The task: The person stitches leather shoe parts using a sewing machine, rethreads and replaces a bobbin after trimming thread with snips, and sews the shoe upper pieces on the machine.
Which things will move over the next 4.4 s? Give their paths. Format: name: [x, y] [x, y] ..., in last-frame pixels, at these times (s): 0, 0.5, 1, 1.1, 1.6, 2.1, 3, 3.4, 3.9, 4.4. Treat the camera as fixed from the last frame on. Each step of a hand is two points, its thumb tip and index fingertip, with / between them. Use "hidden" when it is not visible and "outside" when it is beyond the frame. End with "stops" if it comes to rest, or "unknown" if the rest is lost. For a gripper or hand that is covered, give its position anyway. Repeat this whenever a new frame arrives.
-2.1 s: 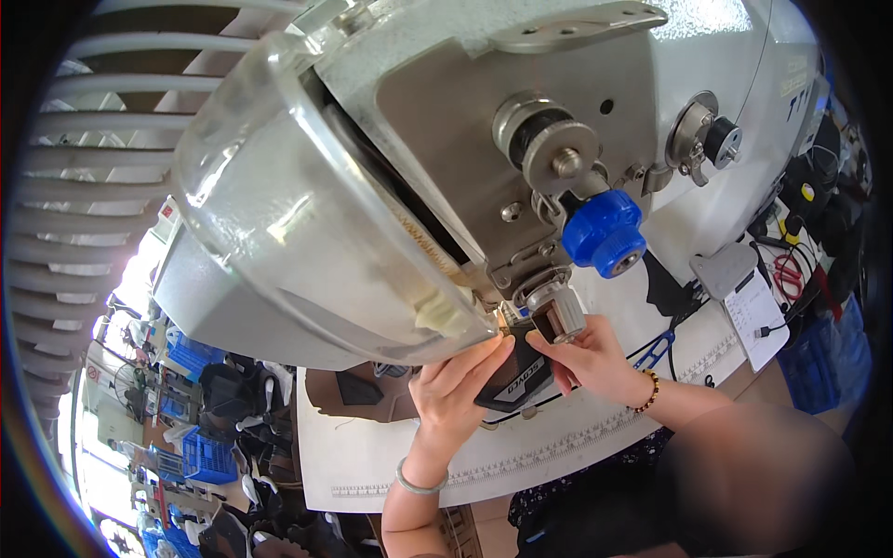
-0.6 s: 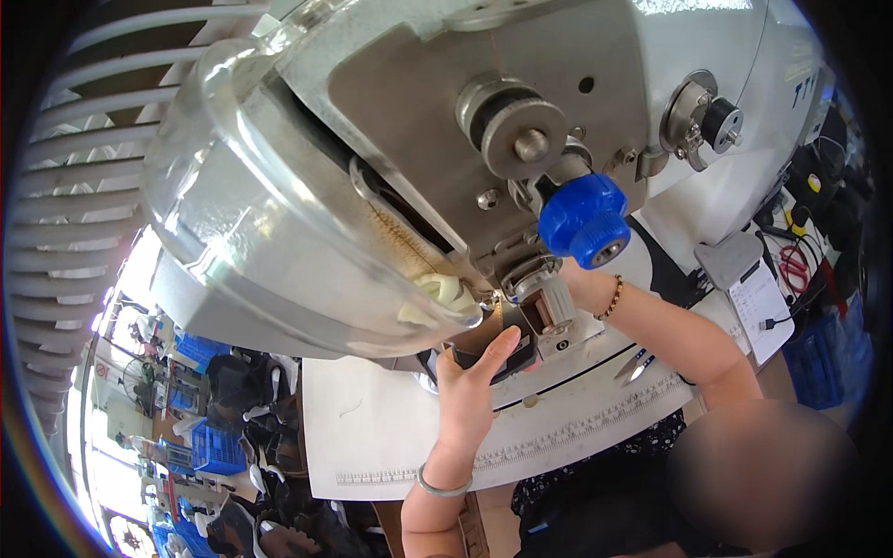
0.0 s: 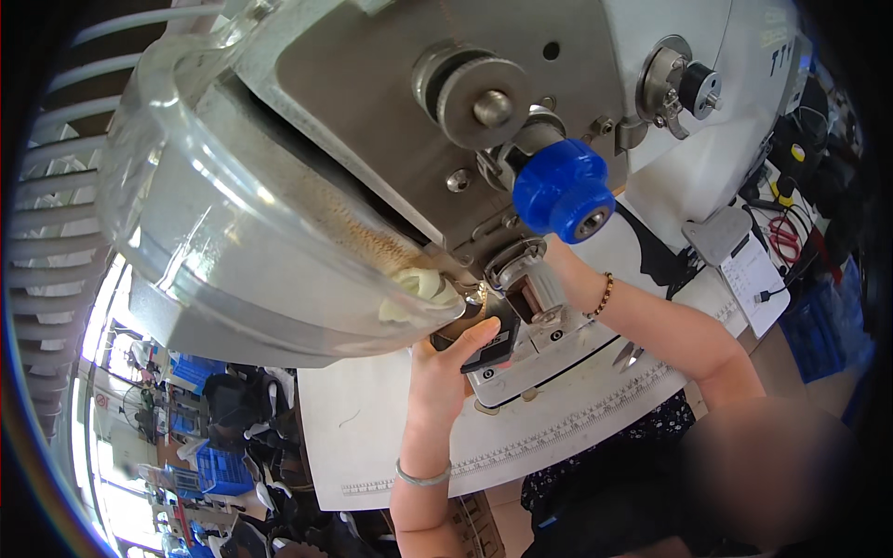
brown leather boot upper: [467, 335] [463, 323] [450, 326] [449, 326] [447, 326] [441, 323] stops
blue-handled thread snips: [628, 354] [628, 354] [628, 354] [628, 354] [628, 354] [628, 354] [525, 330] [530, 340] [517, 333] [515, 325]
left hand: [491, 324]/[481, 310] [475, 332]/[475, 310] [480, 322]/[482, 315] [477, 323]/[480, 315] [476, 317]/[480, 310] stops
right hand: [496, 223]/[489, 240] [535, 250]/[526, 247] [528, 245]/[524, 249] [527, 244]/[524, 249] [522, 235]/[520, 241] [573, 321]/[585, 314] [541, 347]/[530, 306] [540, 359]/[526, 318] [528, 349]/[521, 313] [530, 343]/[527, 307]

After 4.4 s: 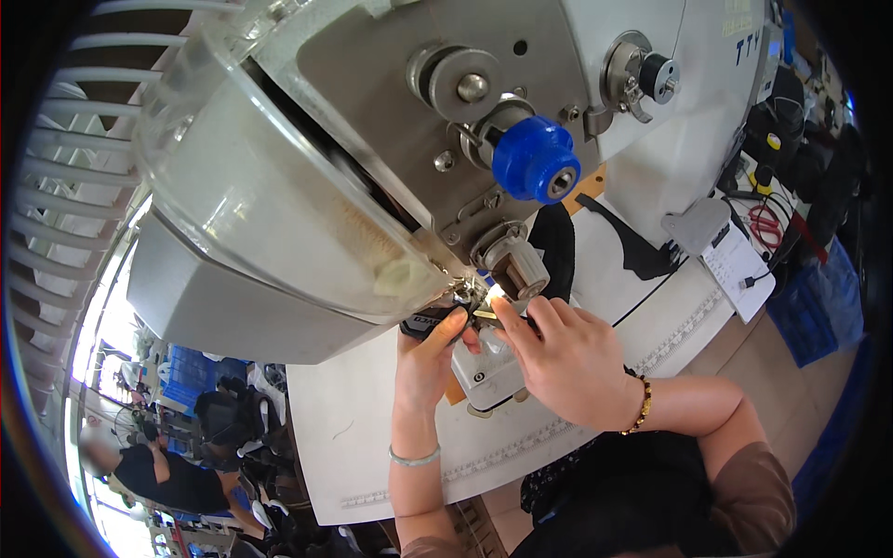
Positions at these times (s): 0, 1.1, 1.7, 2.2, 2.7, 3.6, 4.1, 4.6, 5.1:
brown leather boot upper: [430, 322] [429, 317] [428, 324] [436, 324] [395, 363] [384, 379] [379, 373] [382, 369] [377, 378]
blue-handled thread snips: [502, 318] [495, 321] [495, 317] [514, 309] [502, 317] [505, 321] [494, 313] [639, 312] [638, 311]
left hand: [458, 315]/[459, 300] [449, 309]/[458, 311] [438, 312]/[455, 302] [446, 326]/[449, 299] [443, 341]/[446, 322] [466, 330]/[451, 308] [465, 326]/[450, 306] [470, 319]/[451, 299] [461, 321]/[446, 299]
right hand: [518, 338]/[513, 303] [511, 340]/[512, 300] [525, 341]/[516, 303] [537, 330]/[530, 293] [530, 326]/[523, 315] [526, 335]/[517, 318] [526, 339]/[514, 300] [630, 323]/[630, 295] [507, 342]/[492, 341]

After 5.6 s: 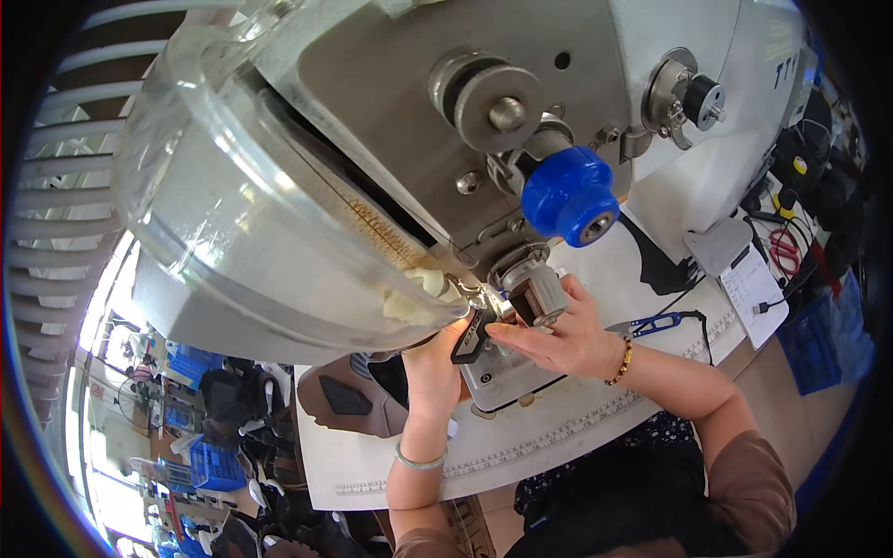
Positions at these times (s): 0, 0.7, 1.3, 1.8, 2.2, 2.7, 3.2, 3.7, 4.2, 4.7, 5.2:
brown leather boot upper: [384, 379] [380, 377] [383, 375] [404, 403] [420, 427] [428, 427] [436, 446] [437, 445] [428, 450] [428, 443] [429, 439]
left hand: [463, 316]/[447, 293] [434, 309]/[436, 290] [433, 316]/[445, 296] [453, 371]/[480, 367] [441, 366]/[413, 321] [483, 354]/[475, 317] [490, 349]/[492, 315] [473, 346]/[473, 312] [460, 344]/[449, 305] unknown
right hand: [513, 338]/[495, 333] [503, 335]/[483, 323] [505, 349]/[478, 335] [477, 363]/[483, 365] [475, 353]/[460, 358] [491, 365]/[474, 362] [530, 338]/[510, 340] [526, 341]/[503, 337] [529, 338]/[503, 327] [527, 337]/[500, 323] [516, 339]/[497, 321]

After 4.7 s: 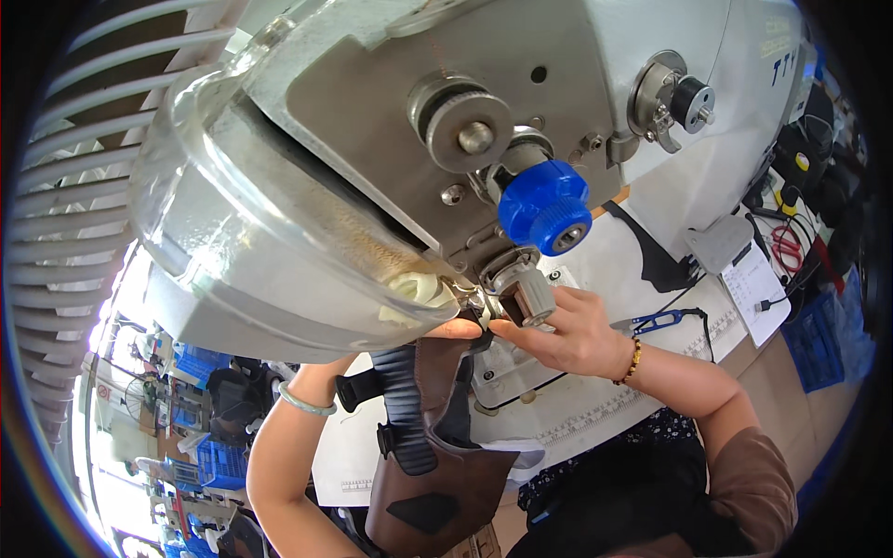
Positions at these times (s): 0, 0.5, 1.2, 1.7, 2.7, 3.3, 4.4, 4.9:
brown leather boot upper: [430, 439] [431, 436] [466, 447] [537, 461] [532, 443] [528, 446] [520, 442] [522, 475]
right hand: [527, 336]/[500, 322] [516, 338]/[497, 320] [458, 396]/[480, 394] [508, 393]/[520, 385] [510, 406]/[529, 392] [504, 403]/[526, 391] [542, 340]/[559, 334] [641, 341]/[637, 326]

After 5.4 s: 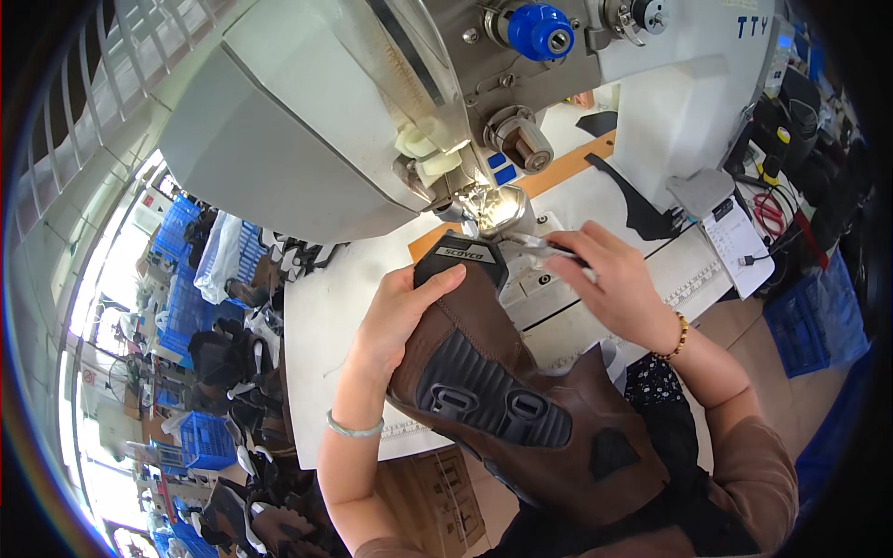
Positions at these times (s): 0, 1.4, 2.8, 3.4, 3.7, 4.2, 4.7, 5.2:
brown leather boot upper: [516, 405] [491, 410] [304, 322] stops
blue-handled thread snips: [547, 248] [555, 246] [607, 237] [590, 210] [571, 201] [544, 205] [597, 231] [576, 211]
hinged metal bobbin cover: [508, 211] [508, 211] [508, 211] [508, 211] [508, 211] [516, 205] [553, 214] [553, 214]
left hand: [460, 270]/[463, 276] [400, 273]/[403, 283] [456, 306]/[457, 304] [450, 308]/[448, 304] stops
right hand: [555, 264]/[560, 247] [541, 271]/[557, 240] [568, 197]/[561, 165] [558, 195]/[553, 166] [573, 191]/[537, 153] [517, 240]/[503, 188] [583, 188]/[587, 219] [529, 208]/[536, 227]

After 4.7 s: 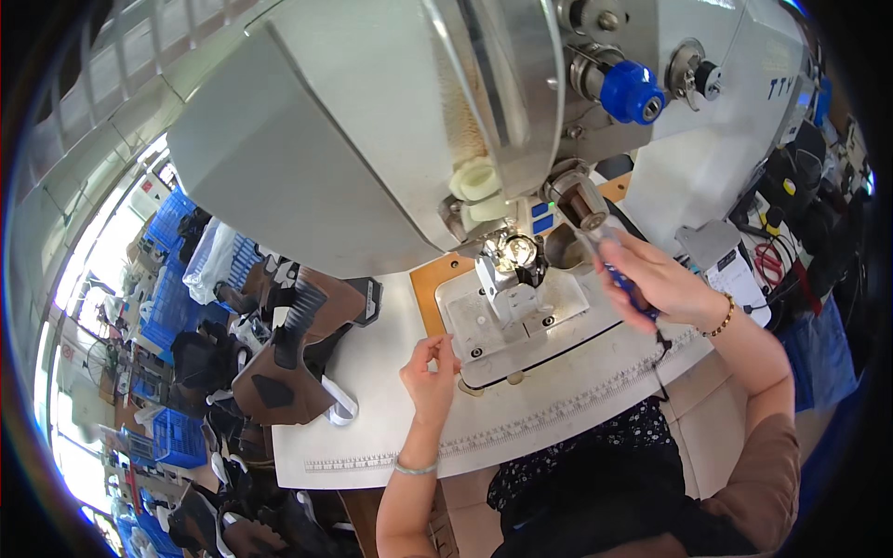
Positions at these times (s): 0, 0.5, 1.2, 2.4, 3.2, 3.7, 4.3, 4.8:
blue-handled thread snips: [621, 282] [604, 263] [577, 210] [619, 366] [598, 321] [775, 174] [735, 112] [717, 123]
bobbin full of black thread: [709, 80] [709, 80] [709, 80] [709, 80] [709, 80] [708, 143] [689, 252] [663, 248]
empty metal bobbin: hidden hidden hidden hidden [583, 321] hidden hidden [688, 79]
small round bobbin case: hidden hidden hidden [583, 366] [668, 368] stops
left hand: [447, 342]/[447, 340] [448, 341]/[450, 338] [450, 330]/[450, 330] [449, 333]/[449, 331] [718, 235]/[770, 198] [698, 135]/[721, 101] [756, 274]/[713, 223] [709, 261]/[690, 216]
right hand: [610, 236]/[609, 267] [556, 252]/[558, 270] [561, 229]/[555, 219] [610, 373]/[600, 363] [598, 332]/[597, 311] [757, 164]/[737, 132] [700, 104]/[686, 86] [668, 96]/[700, 61]

